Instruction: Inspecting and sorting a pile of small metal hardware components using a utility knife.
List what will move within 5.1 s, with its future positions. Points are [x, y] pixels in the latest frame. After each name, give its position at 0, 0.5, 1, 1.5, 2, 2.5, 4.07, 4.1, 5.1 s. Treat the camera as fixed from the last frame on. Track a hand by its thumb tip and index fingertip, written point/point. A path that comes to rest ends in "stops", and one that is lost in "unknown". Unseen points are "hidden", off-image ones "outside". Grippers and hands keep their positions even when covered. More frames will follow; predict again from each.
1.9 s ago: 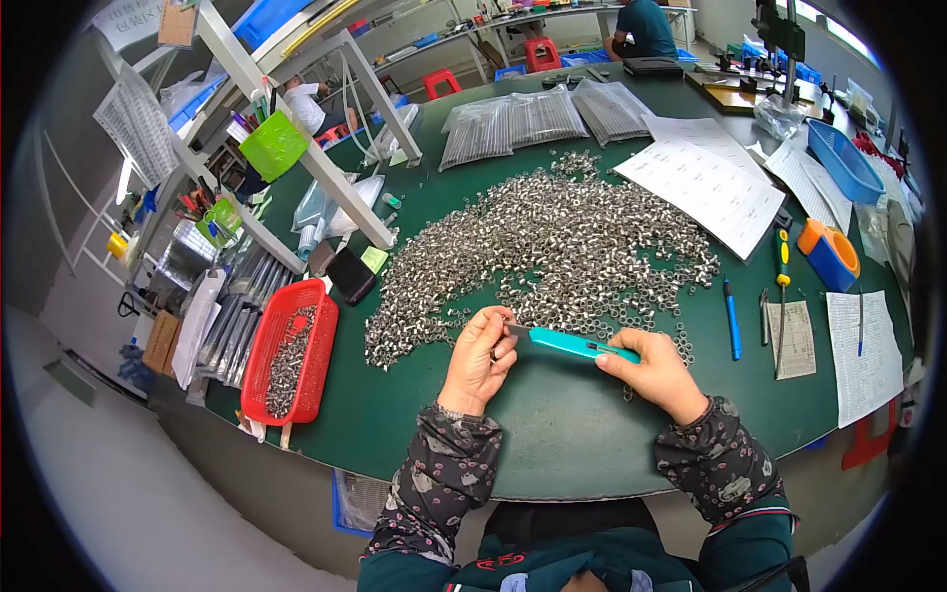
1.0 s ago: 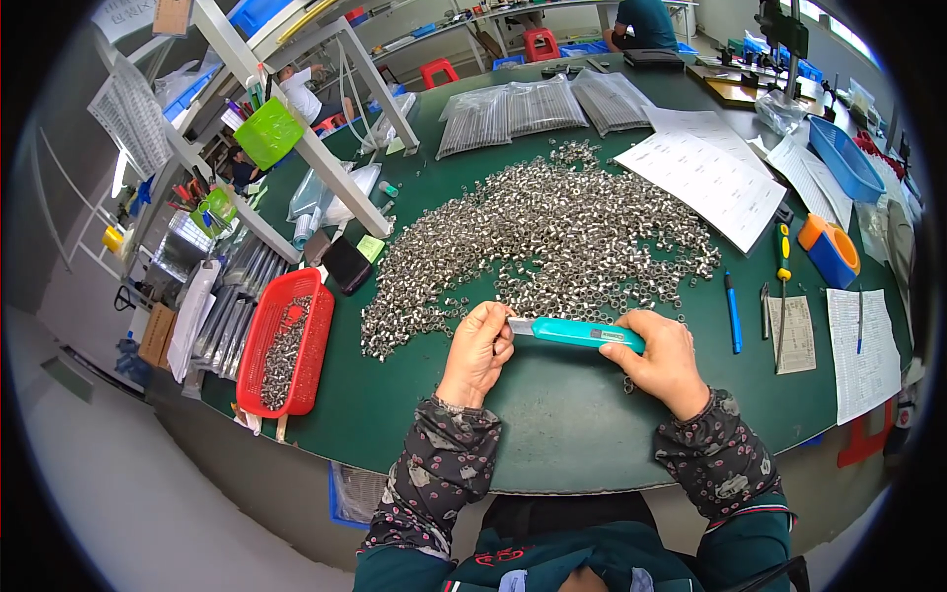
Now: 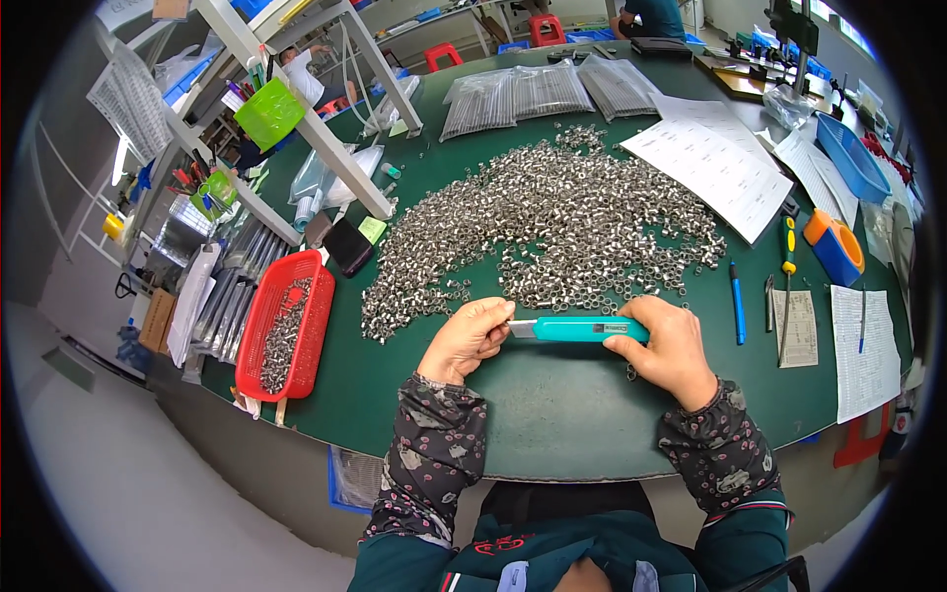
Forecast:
teal utility knife: [582, 329] [586, 330] [593, 317] [580, 317] [581, 321] [581, 314] [627, 288] [619, 290] [618, 285]
handful of small metal rings: [507, 321] [517, 333] [515, 313] [506, 292] [509, 300] [508, 301] [486, 310] stops
left hand: [507, 302]/[502, 324] [521, 318]/[507, 337] [511, 300]/[514, 319] [496, 291]/[500, 284] [503, 298]/[506, 292] [500, 293]/[510, 294] [486, 286]/[500, 279] stops
right hand: [612, 343]/[626, 324] [626, 341]/[639, 319] [631, 332]/[645, 313] [606, 337]/[620, 335] [608, 339]/[620, 335] [613, 331]/[631, 316] [623, 314]/[615, 310] [622, 316]/[613, 310] [619, 344]/[614, 273]

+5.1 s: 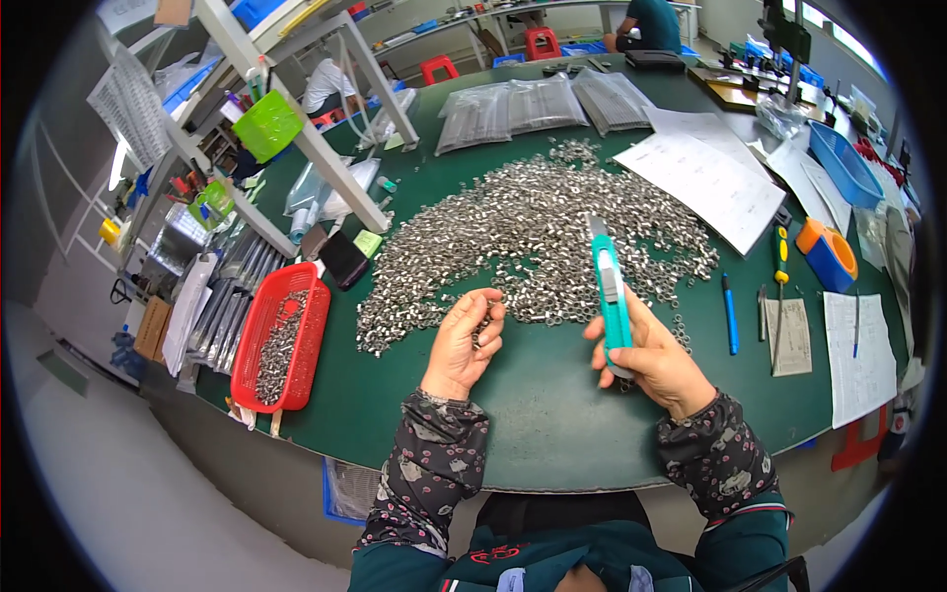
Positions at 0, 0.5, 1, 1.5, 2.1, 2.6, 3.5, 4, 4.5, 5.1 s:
teal utility knife: [610, 296] [607, 288] [576, 331] [578, 328] [570, 341] [583, 313] [568, 340] [565, 344] [583, 297] [590, 296]
handful of small metal rings: [481, 327] [478, 325] [482, 321] [493, 319] [499, 313] [488, 323] [500, 314] [495, 321] [486, 320] hidden
left hand: [477, 297]/[494, 295] [476, 295]/[491, 292] [478, 294]/[493, 295] [488, 299]/[505, 310] [492, 299]/[503, 306] [485, 296]/[503, 296] [493, 303]/[503, 302] [483, 295]/[495, 320] [480, 290]/[491, 313] [236, 304]/[253, 299]
right hand: [611, 354]/[605, 284] [609, 338]/[602, 284] [600, 360]/[583, 321] [593, 361]/[579, 325] [595, 362]/[582, 334] [603, 342]/[599, 304] [591, 365]/[583, 331] [590, 368]/[582, 335] [611, 330]/[608, 292] [619, 327]/[614, 289]

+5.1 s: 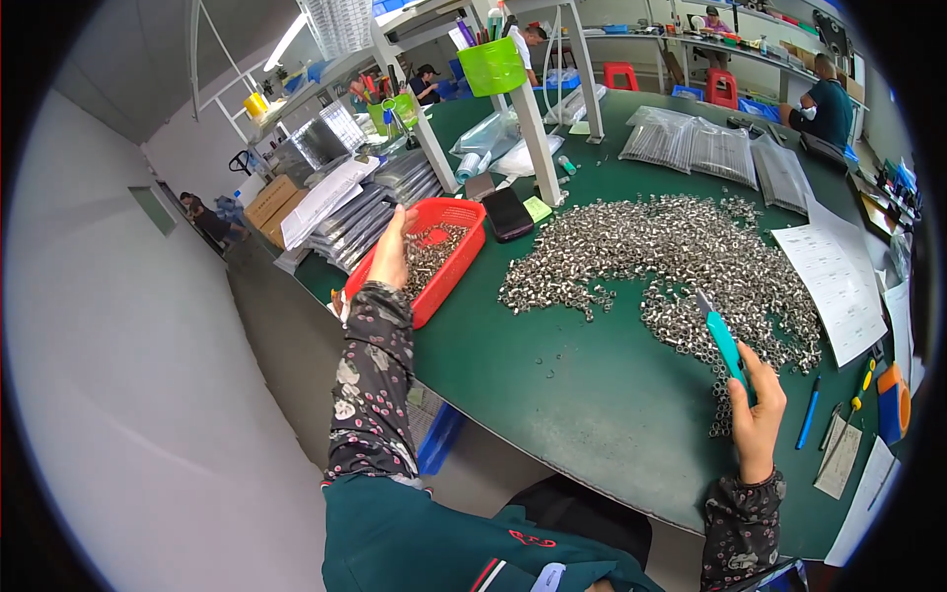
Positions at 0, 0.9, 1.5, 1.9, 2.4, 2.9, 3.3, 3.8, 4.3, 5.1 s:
teal utility knife: [725, 343] [756, 332] [780, 359] [798, 369] [796, 373] [795, 373] [793, 372] [792, 372] [781, 355] [781, 352]
left hand: [398, 210]/[413, 213] [537, 265]/[543, 243] [483, 195]/[493, 184] [490, 198]/[503, 189] [491, 202]/[505, 195] [494, 200]/[499, 191] [491, 201]/[504, 192] [491, 204]/[504, 195] [486, 200]/[500, 190] [492, 220]/[507, 214]
right hand: [735, 381]/[745, 347] [756, 373]/[767, 346] [779, 394]/[789, 375] [794, 406]/[808, 384] [794, 409]/[807, 387] [794, 406]/[806, 386] [791, 405]/[806, 388] [789, 406]/[803, 387] [783, 382]/[793, 364] [783, 380]/[793, 361]

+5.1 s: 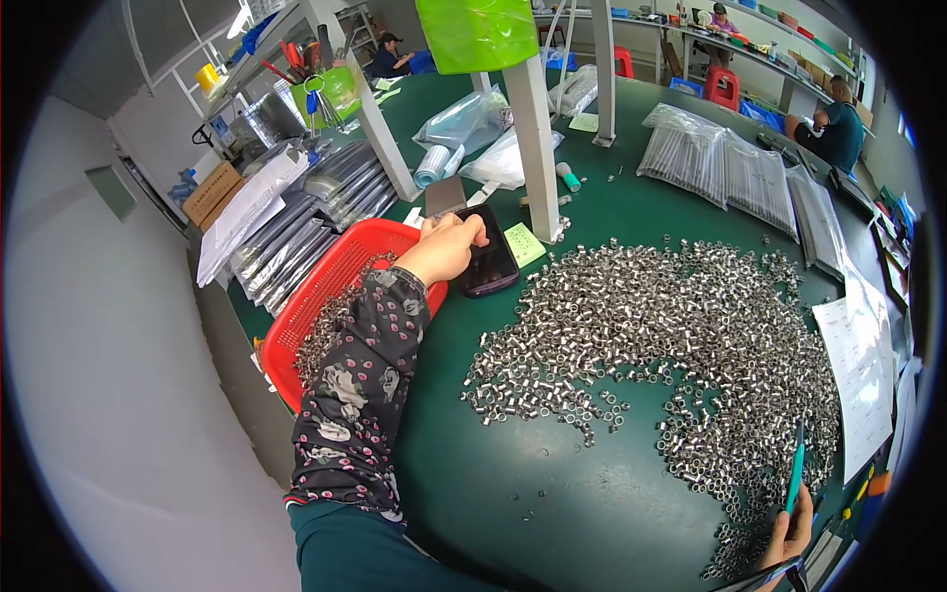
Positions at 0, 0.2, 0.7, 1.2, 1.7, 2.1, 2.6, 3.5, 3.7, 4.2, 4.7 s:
teal utility knife: [796, 474] [797, 477] [786, 474] [808, 472] [804, 473] [738, 501] [706, 511] [707, 510] [707, 510] [727, 501] [714, 507]
left hand: [458, 250]/[479, 242] [460, 251]/[480, 242] [469, 231]/[452, 221] [665, 579]/[671, 563] [698, 550]/[691, 544] [667, 453]/[677, 445] [660, 439]/[669, 435] [663, 439]/[663, 450] [664, 439]/[661, 452] [663, 435]/[664, 449] [661, 438]/[667, 435]
right hand: [789, 510]/[805, 485] [787, 518]/[805, 490] [774, 510]/[796, 483] [793, 501]/[814, 484] [789, 504]/[812, 485] [735, 529]/[759, 504] [705, 542]/[719, 514] [708, 538]/[729, 514] [708, 538]/[731, 515] [727, 530]/[752, 509] [715, 537]/[735, 510]

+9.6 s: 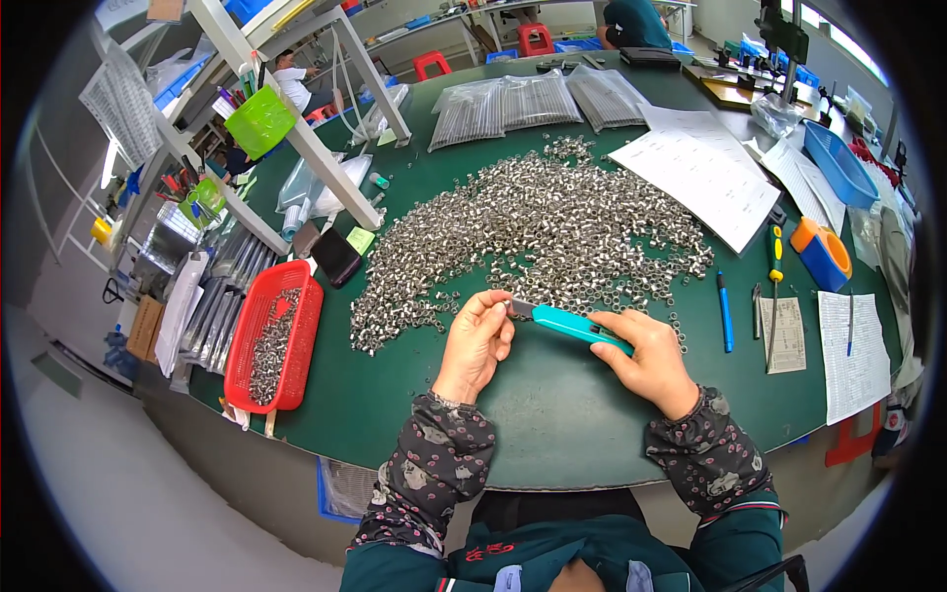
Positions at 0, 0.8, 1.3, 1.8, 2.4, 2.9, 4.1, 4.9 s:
teal utility knife: [573, 326] [568, 333] [591, 303] [618, 264] [626, 256] [625, 258] [611, 271] [556, 367]
small metal rings: [507, 308] [505, 306] [499, 312] hidden hidden hidden hidden [489, 348]
left hand: [500, 305]/[505, 298] [495, 301]/[505, 303] [489, 302]/[503, 318] [603, 373]/[598, 365] [620, 389]/[619, 378] [616, 394]/[619, 383] [604, 393]/[600, 383] [475, 341]/[486, 340]
right hand: [598, 348]/[597, 320] [593, 354]/[589, 328] [616, 332]/[619, 299] [632, 298]/[642, 267] [637, 291]/[649, 260] [636, 291]/[646, 261] [627, 303]/[633, 272] [582, 388]/[578, 362]

